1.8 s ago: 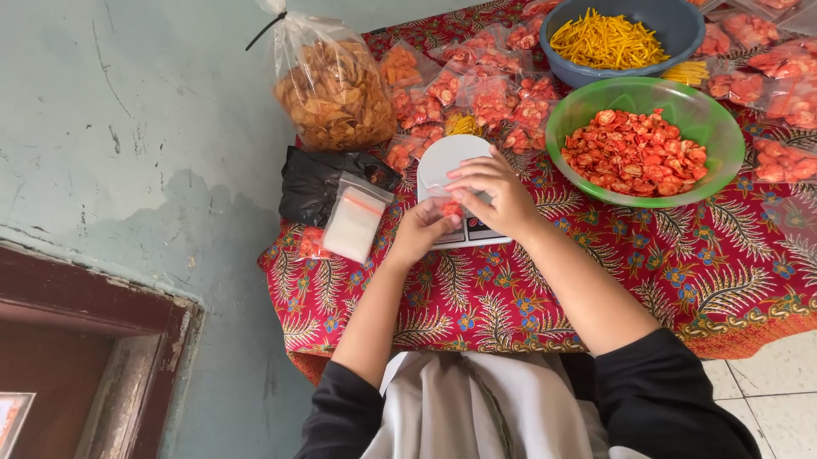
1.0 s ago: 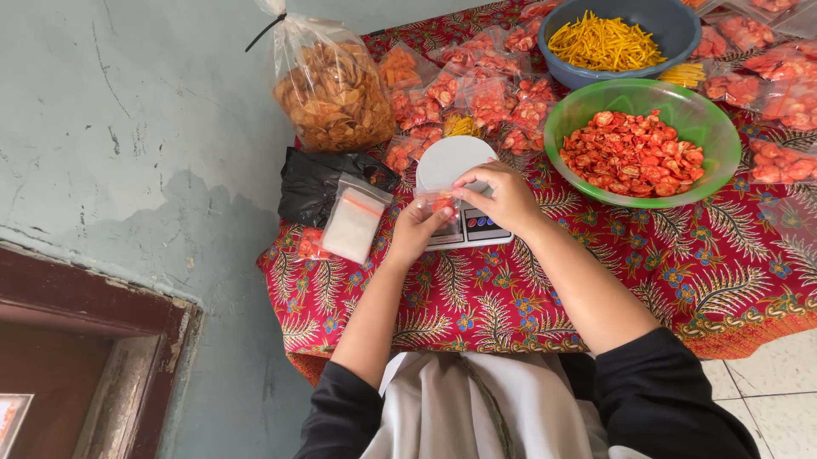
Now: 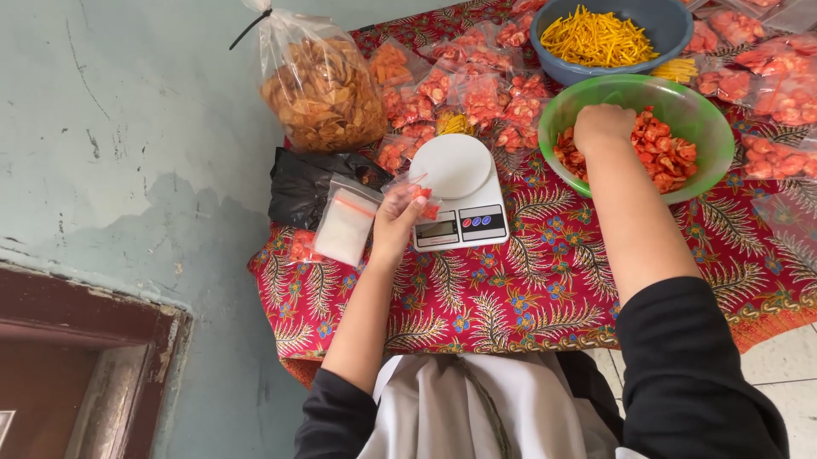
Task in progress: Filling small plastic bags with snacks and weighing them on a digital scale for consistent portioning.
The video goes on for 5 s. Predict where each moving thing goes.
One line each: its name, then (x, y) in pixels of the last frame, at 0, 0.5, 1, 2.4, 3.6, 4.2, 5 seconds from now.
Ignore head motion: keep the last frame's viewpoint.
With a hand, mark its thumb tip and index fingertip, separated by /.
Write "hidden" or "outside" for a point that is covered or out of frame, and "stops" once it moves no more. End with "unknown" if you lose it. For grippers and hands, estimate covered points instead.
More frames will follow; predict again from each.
small clear zip bag of red snacks: (414, 196) (418, 199) (425, 207) (439, 195) (412, 191) (404, 190) (427, 212)
red and cream cracker piece: hidden (567, 114) (451, 158) hidden hidden hidden hidden
left hand: (420, 197)/(415, 185) (428, 197)/(426, 188) (445, 225)/(406, 190) (450, 192)/(420, 154) (418, 187)/(413, 170) (390, 175)/(402, 175) (433, 202)/(422, 173)
right hand: (590, 126)/(589, 129) (582, 119)/(580, 120) (457, 165)/(456, 158) (449, 191)/(445, 187) (575, 169)/(584, 159) (574, 167)/(576, 164) (554, 119)/(554, 117)

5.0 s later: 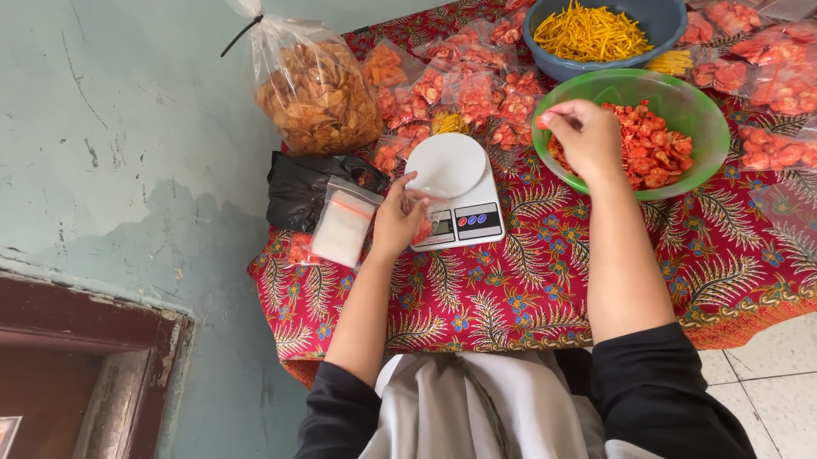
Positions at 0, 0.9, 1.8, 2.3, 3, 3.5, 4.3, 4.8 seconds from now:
small clear zip bag of red snacks: (423, 214) (435, 207) (409, 194) (407, 187) (418, 197) (431, 201) (434, 200) (437, 203)
red cracker piece: hidden hidden hidden hidden (568, 131) (479, 160) (449, 182) (445, 189)
left hand: (428, 204)/(416, 175) (453, 210)/(414, 166) (410, 186)/(417, 182) (421, 199)/(413, 183) (433, 211)/(398, 185) (446, 209)/(417, 170) (448, 206)/(415, 165) (449, 208)/(422, 166)
right hand: (546, 118)/(546, 116) (440, 197)/(437, 196) (531, 130)/(528, 119) (582, 172)/(584, 162) (569, 137)/(574, 129) (476, 160)/(476, 149) (446, 180)/(446, 174) (446, 191)/(445, 187)

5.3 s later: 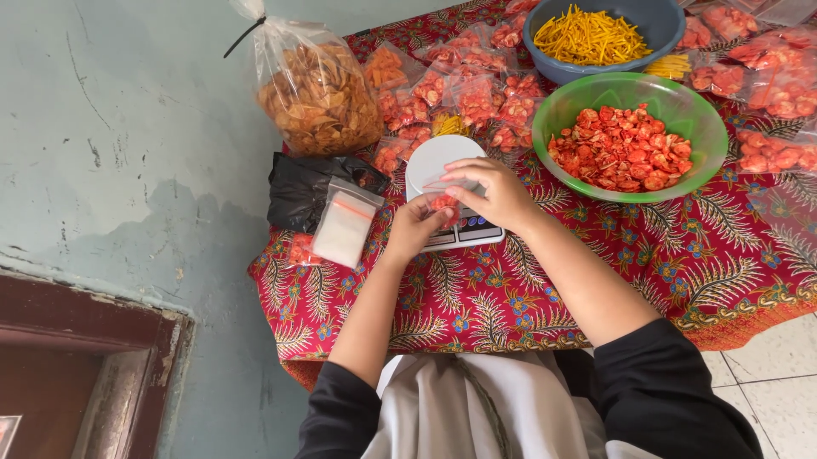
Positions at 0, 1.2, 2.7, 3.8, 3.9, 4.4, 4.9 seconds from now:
small clear zip bag of red snacks: (442, 204) (427, 191) (421, 196) (425, 194) (423, 197) (412, 192) (426, 193)
left hand: (455, 215)/(451, 198) (440, 206)/(412, 165) (429, 199)/(418, 182) (434, 206)/(425, 198) (425, 200)/(423, 191) (435, 208)/(418, 179) (429, 201)/(427, 195)
right hand: (450, 187)/(445, 181) (448, 198)/(441, 167) (442, 210)/(440, 191) (442, 204)/(440, 190) (442, 201)/(441, 190) (444, 206)/(439, 195) (445, 195)/(443, 192)

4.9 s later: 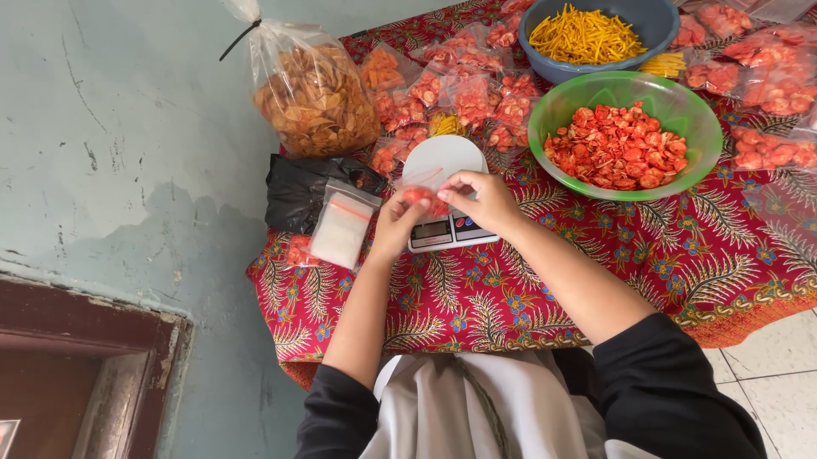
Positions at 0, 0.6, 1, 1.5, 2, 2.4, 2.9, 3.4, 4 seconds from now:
small clear zip bag of red snacks: (424, 194) (422, 196) (413, 194) (410, 195) (419, 210) (422, 204) (423, 205) (428, 207) (429, 211)
left hand: (427, 201)/(425, 195) (433, 204)/(424, 185) (431, 206)/(419, 187) (407, 207)/(407, 185) (439, 226)/(410, 187) (441, 219)/(418, 189) (446, 219)/(420, 184) stops
right hand: (443, 195)/(441, 192) (443, 198)/(444, 193) (504, 148)/(503, 135) (574, 171)/(572, 167) (574, 168)/(573, 165) (574, 168)/(574, 165) (570, 166)/(567, 164) (574, 159)/(572, 153) (574, 157)/(570, 151)

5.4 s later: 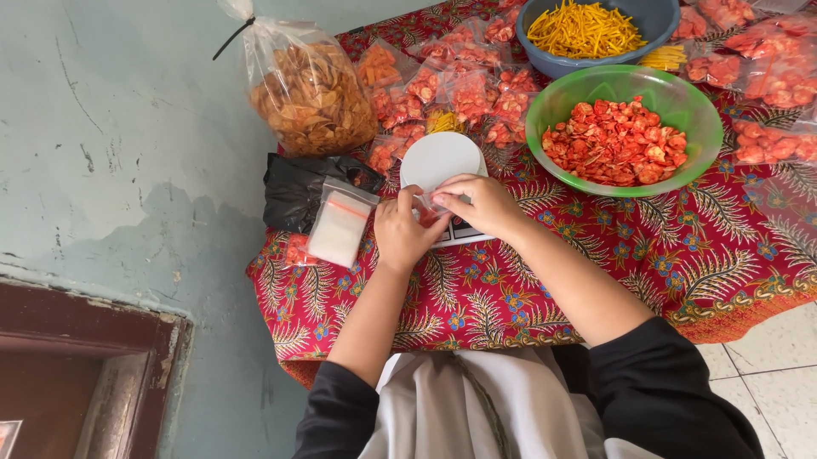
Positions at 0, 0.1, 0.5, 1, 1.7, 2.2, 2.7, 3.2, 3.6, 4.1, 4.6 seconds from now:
small clear zip bag of red snacks: (430, 210) (432, 210) (439, 215) (433, 203) (438, 177) (439, 177) (435, 181) (431, 188) (426, 193) (413, 191) (412, 193)
left hand: (450, 213)/(420, 193) (452, 220)/(421, 191) (445, 218)/(441, 201) (452, 224)/(438, 195) (433, 209)/(423, 191) (427, 203)/(426, 192) (431, 206)/(421, 202) (431, 207)/(426, 203) (436, 209)/(426, 184) (427, 200)/(419, 177) (426, 205)/(418, 188)
right hand: (440, 199)/(437, 197) (443, 198)/(441, 196) (449, 191)/(445, 191) (447, 192)/(443, 162) (455, 180)/(453, 169) (455, 177)/(454, 170) (453, 182)/(453, 174) (449, 188)/(448, 181) (447, 193)/(443, 187) (443, 204)/(439, 187) (444, 205)/(440, 196)

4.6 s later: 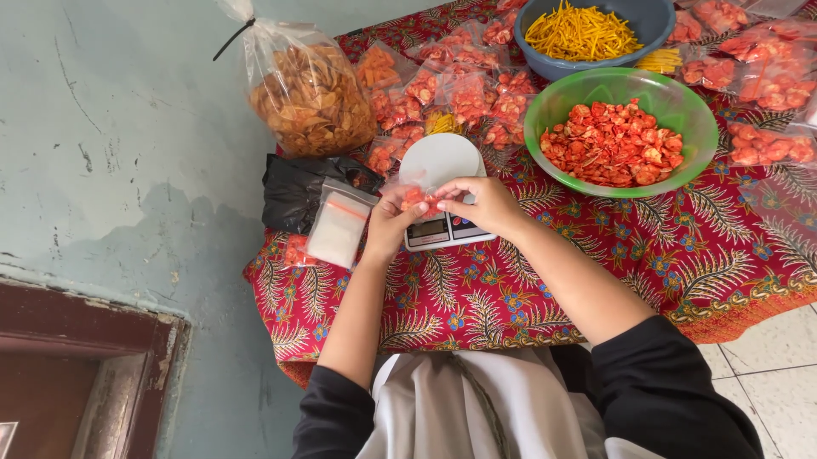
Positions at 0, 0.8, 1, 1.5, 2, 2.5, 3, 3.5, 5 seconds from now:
small clear zip bag of red snacks: (411, 195) (424, 187) (420, 189) (415, 194) (426, 194) (423, 198) (419, 209) (427, 211) (440, 219)
left hand: (425, 207)/(417, 190) (412, 198)/(414, 186) (413, 197)/(411, 182) (425, 204)/(420, 183) (426, 199)/(427, 193) (424, 202)/(418, 192) (400, 195)/(408, 188) (445, 221)/(411, 189) (458, 234)/(436, 193)
right hand: (443, 207)/(439, 198) (447, 198)/(445, 188) (445, 204)/(439, 191) (444, 200)/(440, 194) (445, 194)/(439, 193) (450, 201)/(443, 187) (573, 143)/(580, 131) (576, 173)/(584, 161) (584, 120)/(593, 110)

